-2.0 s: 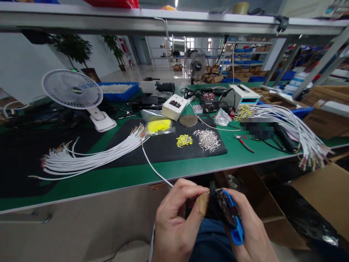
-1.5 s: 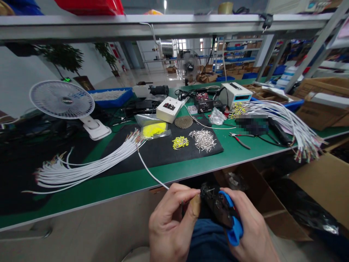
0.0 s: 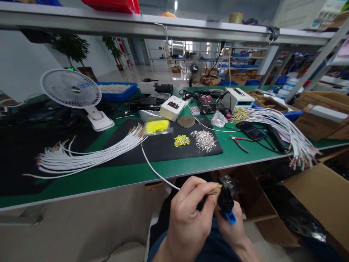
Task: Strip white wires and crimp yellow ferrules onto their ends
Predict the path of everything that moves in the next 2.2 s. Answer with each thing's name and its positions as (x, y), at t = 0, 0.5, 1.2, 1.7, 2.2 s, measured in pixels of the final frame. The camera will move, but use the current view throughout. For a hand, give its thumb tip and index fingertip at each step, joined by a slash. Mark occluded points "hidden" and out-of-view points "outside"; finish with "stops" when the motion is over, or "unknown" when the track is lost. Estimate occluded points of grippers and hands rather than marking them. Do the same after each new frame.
blue-handled crimping pliers: (227, 205) (221, 199) (221, 195) (224, 192) (241, 191)
white multi-core cable: (162, 179) (159, 178) (164, 174) (162, 172) (156, 173)
yellow ferrule: (220, 186) (211, 176) (213, 172) (210, 168) (200, 155)
left hand: (213, 192)/(220, 188) (206, 181)/(212, 177) (210, 174)/(214, 175) (205, 167)/(209, 167) (190, 154)/(191, 152)
right hand: (213, 202)/(212, 203) (210, 205)/(206, 192) (214, 200)/(212, 182) (219, 197)/(214, 186) (237, 191)/(231, 180)

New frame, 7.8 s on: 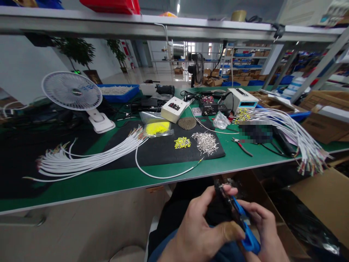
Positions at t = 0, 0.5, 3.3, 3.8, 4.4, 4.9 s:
blue-handled crimping pliers: (238, 217) (255, 195) hidden hidden (245, 217) (243, 214)
white multi-core cable: (158, 178) (164, 177) hidden (189, 249) (184, 253) (189, 251)
yellow ferrule: (202, 159) (209, 164) hidden (221, 161) (221, 164) (221, 169)
yellow ferrule: (222, 186) (248, 165) hidden hidden (235, 181) (234, 186)
left hand: (242, 228)/(231, 188) (201, 171)/(203, 172) unknown
right hand: (239, 230)/(243, 206) (240, 202)/(236, 205) unknown

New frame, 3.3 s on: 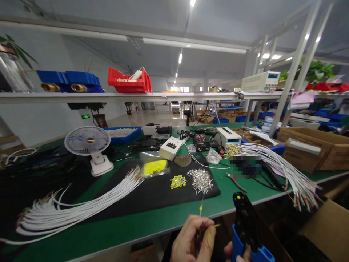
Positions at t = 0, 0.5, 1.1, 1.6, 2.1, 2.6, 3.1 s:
white multi-core cable: hidden (179, 257) (176, 258) outside outside outside outside
yellow ferrule: hidden (204, 195) (204, 197) (205, 202) (207, 202) (210, 205) (219, 211)
yellow ferrule: hidden hidden (224, 217) (223, 223) (223, 225) (224, 229) (229, 230)

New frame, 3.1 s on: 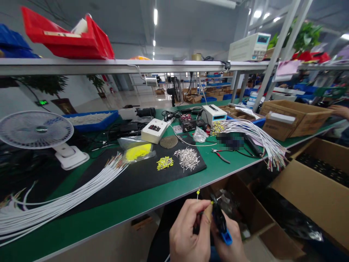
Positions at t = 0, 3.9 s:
blue-handled crimping pliers: (221, 223) (223, 203)
white multi-core cable: (167, 258) (122, 190)
yellow ferrule: (198, 192) (182, 192)
yellow ferrule: (212, 203) (170, 193)
left hand: (209, 208)/(214, 207) (164, 191)/(169, 189)
right hand: (211, 221)/(210, 227) (210, 212)/(204, 212)

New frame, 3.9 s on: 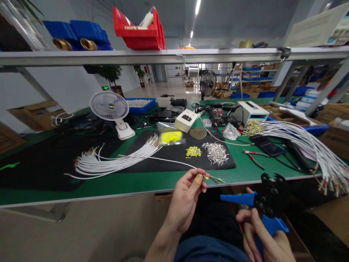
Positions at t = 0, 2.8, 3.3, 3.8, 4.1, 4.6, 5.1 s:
blue-handled crimping pliers: (266, 205) hidden hidden hidden (252, 224) (282, 212) (276, 209)
white multi-core cable: (173, 162) (174, 158) (174, 158) (174, 158) (174, 158) (175, 160) (182, 177)
yellow ferrule: (219, 180) (225, 177) (225, 177) (225, 177) (225, 177) (222, 178) (229, 173)
yellow ferrule: (207, 178) (223, 179) (223, 179) (223, 179) (223, 179) (220, 180) (228, 174)
yellow ferrule: hidden (250, 195) (251, 197) (239, 197) (235, 197) (278, 178) (272, 175)
left hand: (203, 173)/(206, 173) (250, 196)/(246, 197) (249, 195)/(248, 198) (224, 188)/(229, 189) (231, 206)/(234, 201) (216, 181)/(220, 177) (219, 180)/(220, 182)

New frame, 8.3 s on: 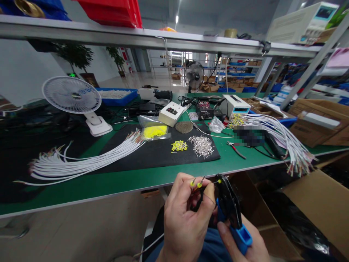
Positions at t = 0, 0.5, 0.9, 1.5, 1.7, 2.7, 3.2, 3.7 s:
blue-handled crimping pliers: (231, 215) (227, 215) (226, 214) (226, 212) (227, 215) (242, 200) (254, 198) (258, 199)
white multi-core cable: (156, 241) (153, 245) (153, 243) (155, 242) (158, 242) (106, 191) (147, 165) (144, 166)
yellow ferrule: (192, 184) (183, 187) (182, 192) (187, 199) (195, 205) (119, 108) (206, 161) (206, 167)
yellow ferrule: (200, 185) (188, 189) (187, 195) (194, 200) (202, 208) (125, 111) (206, 163) (206, 169)
yellow ferrule: (219, 181) (216, 187) (215, 191) (213, 194) (215, 199) (121, 109) (207, 161) (207, 165)
left hand: (207, 187)/(210, 187) (204, 191)/(207, 192) (204, 195)/(208, 195) (207, 199)/(211, 198) (211, 201)/(215, 201) (133, 118)/(126, 113) (203, 163)/(203, 158) (178, 155)/(176, 154)
right hand: (219, 222)/(215, 219) (228, 229)/(228, 197) (234, 230)/(225, 196) (223, 220)/(220, 196) (221, 216)/(217, 201) (230, 204)/(225, 192) (240, 196)/(232, 186) (245, 202)/(237, 189)

